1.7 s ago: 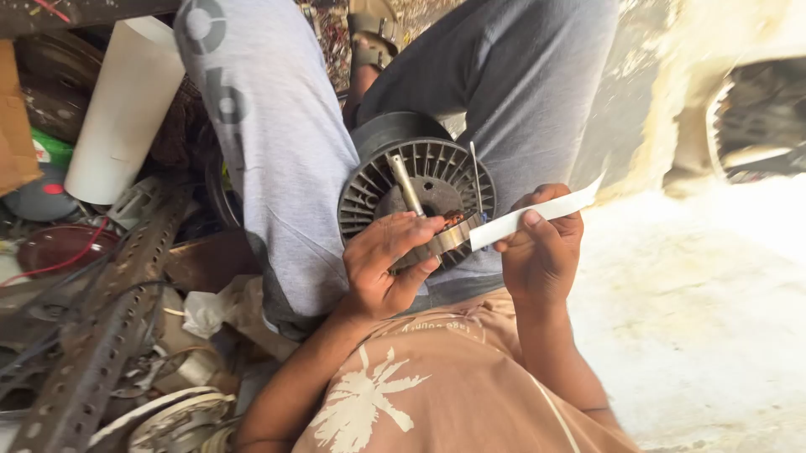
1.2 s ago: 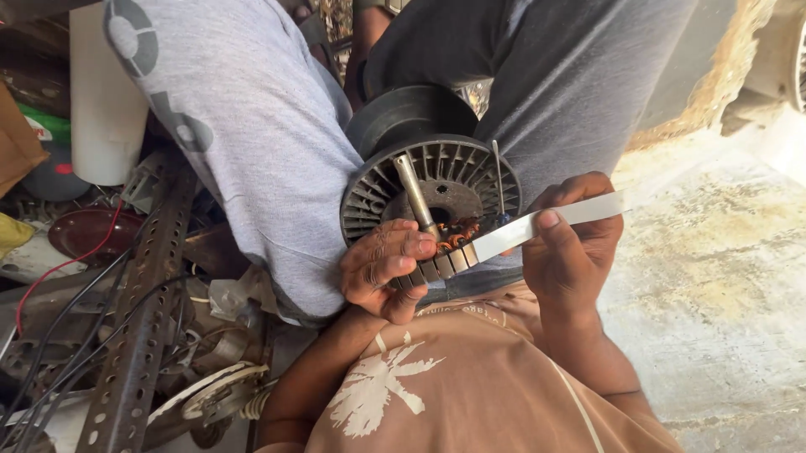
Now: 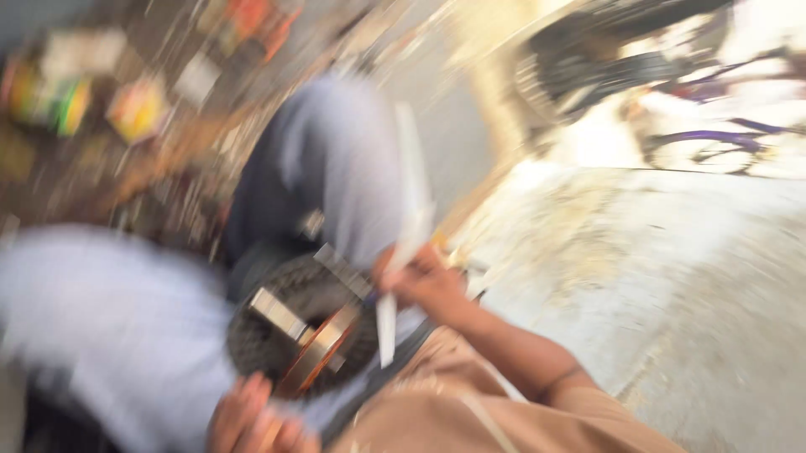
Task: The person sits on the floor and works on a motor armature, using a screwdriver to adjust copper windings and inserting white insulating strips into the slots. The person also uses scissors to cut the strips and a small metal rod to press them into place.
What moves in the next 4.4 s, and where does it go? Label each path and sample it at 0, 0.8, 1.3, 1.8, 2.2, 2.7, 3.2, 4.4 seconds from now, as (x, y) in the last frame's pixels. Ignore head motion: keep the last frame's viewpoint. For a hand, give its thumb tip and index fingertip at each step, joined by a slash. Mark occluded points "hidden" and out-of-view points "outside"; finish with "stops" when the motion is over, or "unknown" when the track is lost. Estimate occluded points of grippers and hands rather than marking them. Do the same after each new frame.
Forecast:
motor armature with copper windings and steel shaft: (317, 351) (317, 351) (317, 351) (317, 351) (314, 344) (330, 340) (336, 333) (349, 328)
long white insulating strip: (403, 252) (333, 411) (324, 374) (292, 431) (264, 441) (267, 423) (279, 414) (278, 422)
left hand: (292, 384)/(262, 365) (196, 281)/(181, 284) (165, 329)/(152, 334) (365, 423)/(341, 403) (297, 373)/(302, 368) (314, 365)/(314, 357) (316, 362)/(317, 356) (321, 371)/(323, 363)
right hand: (383, 280)/(382, 279) (371, 425)/(389, 405) (385, 331)/(372, 332) (361, 405)/(360, 400) (339, 327)/(327, 297) (366, 342)/(357, 316) (372, 338)/(364, 310) (389, 325)/(372, 305)

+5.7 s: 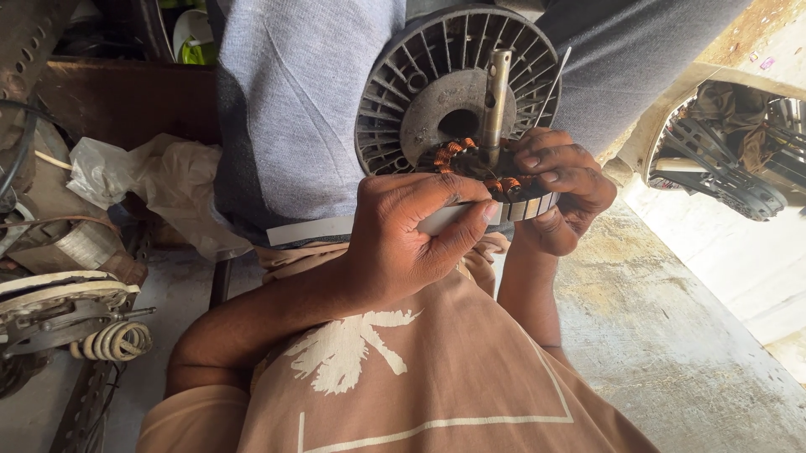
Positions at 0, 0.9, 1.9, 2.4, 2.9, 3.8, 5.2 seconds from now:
motor armature with copper windings and steel shaft: (491, 184) (545, 155) stops
long white insulating strip: (378, 224) outside outside outside outside outside (413, 419)
orange-handled scissors: hidden hidden hidden hidden hidden (476, 288) (443, 270)
left hand: (492, 209)/(489, 199) (483, 270)/(474, 258) (478, 246)/(467, 238) (492, 248)/(480, 240) (486, 252)/(475, 244) (482, 257)/(473, 246) (435, 224)/(431, 225)
right hand: (536, 213)/(545, 182) (536, 274)/(535, 236) unknown

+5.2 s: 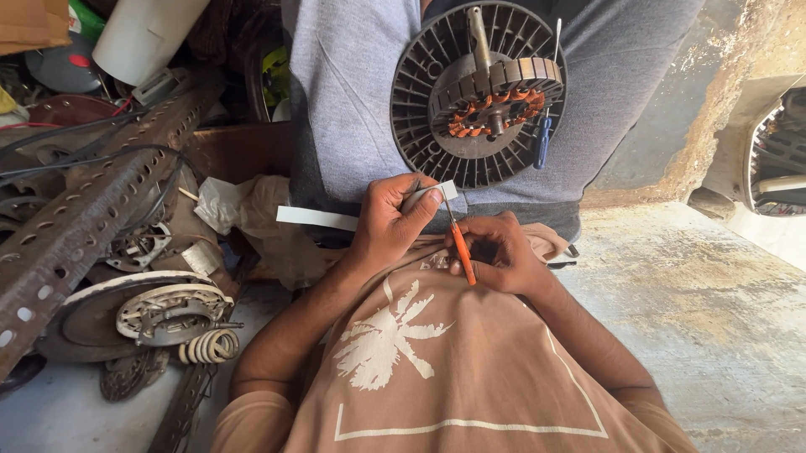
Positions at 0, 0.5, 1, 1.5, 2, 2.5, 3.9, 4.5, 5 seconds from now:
long white insulating strip: (360, 221) (358, 220) (328, 240) (359, 242) stops
orange-handled scissors: (460, 244) (460, 242) (503, 232) (569, 140) (561, 137) stops
small white insulation piece: hidden hidden (446, 177) (469, 184) (494, 193) (498, 225) (506, 231) (499, 227) (504, 235)
left hand: (438, 193)/(440, 202) (436, 194)/(436, 204) (431, 194)/(427, 185) (458, 190)/(458, 171) (492, 185)/(489, 185) (496, 217)/(491, 215) (495, 226)/(495, 215) (498, 220)/(490, 219) (504, 228)/(501, 226)
right hand: (463, 264)/(451, 246) (456, 263)/(451, 246) (500, 250)/(502, 210) (559, 158)/(588, 154) (504, 197)/(505, 183) (513, 219)/(507, 210) (512, 230)/(514, 224) (505, 227)/(507, 217) (512, 234)/(510, 222)

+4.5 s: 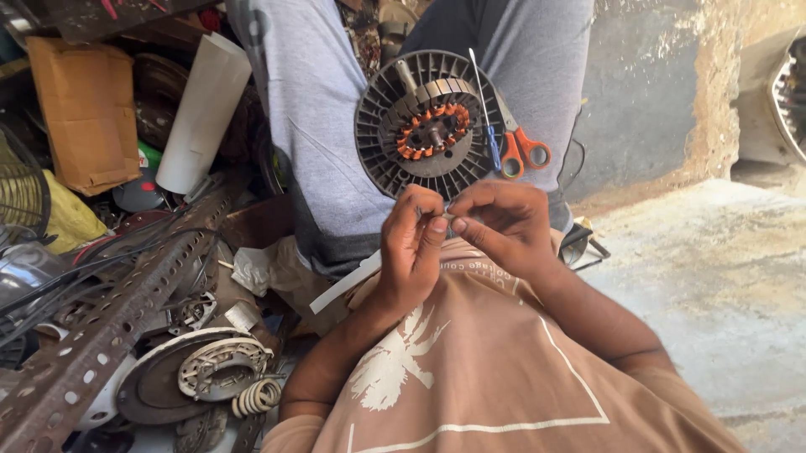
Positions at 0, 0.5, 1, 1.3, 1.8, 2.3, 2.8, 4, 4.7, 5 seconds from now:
small white insulation piece: (450, 220) (456, 226) (463, 225) (457, 225) (439, 206) (417, 159) (416, 139) hidden (421, 101) (418, 97)
left hand: (444, 213)/(440, 215) (451, 219)/(450, 219) (457, 225)/(454, 221) (455, 220)/(450, 218) (429, 202)/(426, 200) (425, 175)/(417, 168) (425, 164)/(418, 150) (419, 118)/(419, 98) (422, 126)/(419, 101) (423, 129)/(420, 104)
right hand: (458, 220)/(458, 211) (468, 225)/(465, 216) (469, 224)/(468, 218) (463, 216)/(460, 212) (446, 216)/(450, 204) (433, 162)/(435, 161) (430, 167)/(443, 164) (444, 116)/(444, 107) (450, 123)/(442, 109) (441, 117)/(436, 105)

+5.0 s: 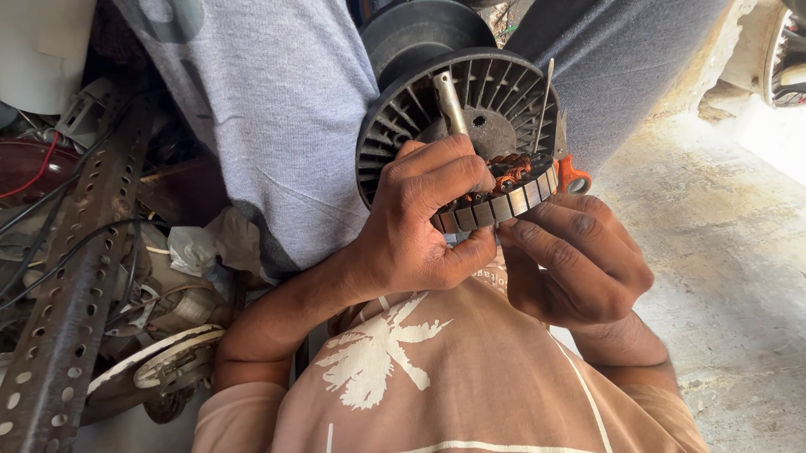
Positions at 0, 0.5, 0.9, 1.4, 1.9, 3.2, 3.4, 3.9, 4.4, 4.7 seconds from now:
motor armature with copper windings and steel shaft: (489, 193) (489, 195) (484, 189) (467, 184) (464, 173) (469, 218) (470, 217) (474, 235) stops
long white insulating strip: hidden hidden hidden hidden hidden hidden hidden (405, 282) (402, 244) (383, 225)
orange-handled scissors: (567, 164) (567, 164) (567, 164) (567, 164) (567, 164) (567, 164) (567, 164) (567, 164) (538, 158) (534, 163)
left hand: (479, 229)/(483, 194) (475, 232)/(479, 192) (485, 234)/(470, 194) (474, 219)/(471, 181) (476, 199)/(470, 174) (482, 270)/(471, 218) (480, 265)/(465, 209) (424, 276)/(400, 258) (403, 260)/(396, 243) (389, 236)/(387, 215)
right hand: (508, 219)/(510, 216) (500, 217)/(513, 216) (511, 219)/(542, 203) (497, 226)/(546, 204) (506, 213)/(544, 194) (519, 247)/(517, 204) (509, 239)/(534, 190) (555, 215)/(596, 180) (528, 204)/(560, 174) (534, 209)/(549, 183)

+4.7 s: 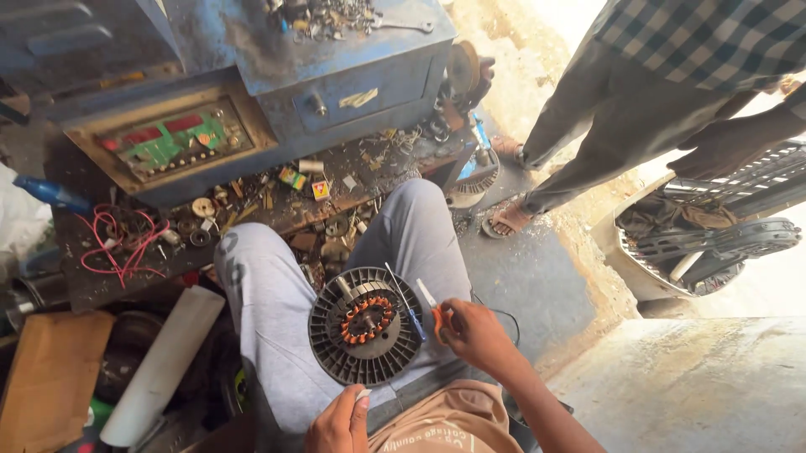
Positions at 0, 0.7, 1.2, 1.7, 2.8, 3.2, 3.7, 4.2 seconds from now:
long white insulating strip: (360, 396) (348, 367) (318, 339) (313, 339) (289, 404) (310, 390) stops
orange-handled scissors: (437, 313) (438, 344) (428, 377) (416, 379) (446, 321) (426, 295) stops
small white insulation piece: hidden hidden hidden hidden (399, 331) (400, 336) (402, 343) (403, 351)
left hand: (364, 398)/(361, 387) (365, 364)/(361, 380) (371, 345)/(376, 350) (375, 350)/(377, 363) (393, 376)/(380, 370) (398, 341)/(401, 323) (391, 340)/(393, 321) (401, 351)/(395, 351)
right hand: (442, 332)/(440, 313) (442, 364)/(430, 334) (436, 405)/(415, 380) (424, 401)/(404, 380) (440, 341)/(439, 316) (435, 315)/(438, 295) (409, 334)/(409, 319) (409, 355)/(409, 350)

